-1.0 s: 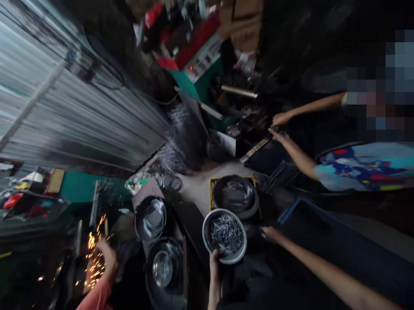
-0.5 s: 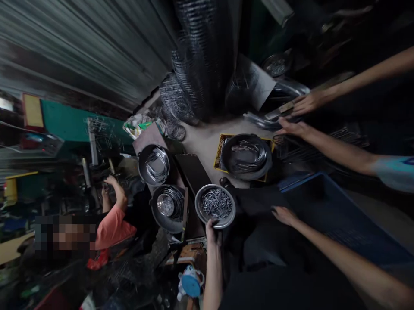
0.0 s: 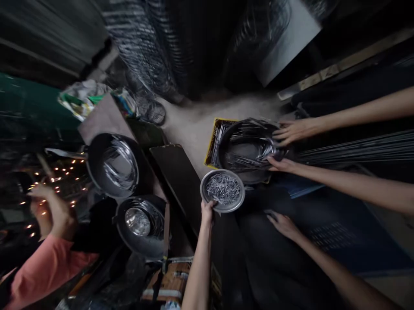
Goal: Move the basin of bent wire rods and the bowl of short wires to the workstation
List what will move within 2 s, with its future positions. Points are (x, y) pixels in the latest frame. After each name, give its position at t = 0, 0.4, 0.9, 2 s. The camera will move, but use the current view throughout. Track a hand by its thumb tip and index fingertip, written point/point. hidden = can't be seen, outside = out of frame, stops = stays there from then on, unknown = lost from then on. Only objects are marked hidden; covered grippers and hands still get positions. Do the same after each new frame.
metal bowl of short wires: (223, 190) (233, 161) (251, 152) (254, 150)
left hand: (215, 203)/(212, 196) (224, 170)/(221, 164) (240, 156)/(236, 148) (226, 177)/(216, 174)
right hand: (269, 217)/(263, 213) (268, 189)/(265, 187) (282, 139)/(285, 136) (274, 134)/(285, 141)

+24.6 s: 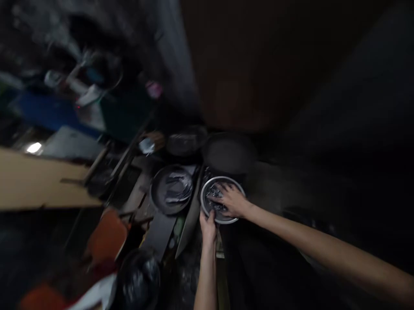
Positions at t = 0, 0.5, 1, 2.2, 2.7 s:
metal bowl of short wires: (223, 200) (342, 245) outside hidden hidden
left hand: (215, 210)/(210, 203) (328, 238)/(314, 223) outside unknown
right hand: (224, 214)/(211, 196) (323, 238)/(326, 220) outside unknown

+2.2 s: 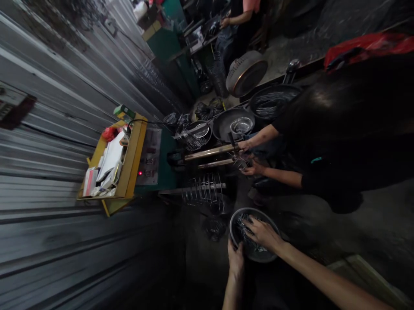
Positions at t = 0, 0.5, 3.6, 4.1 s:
metal bowl of short wires: (255, 235) (260, 231) hidden (228, 278)
right hand: (248, 230)/(241, 222) (251, 226)/(248, 218) unknown

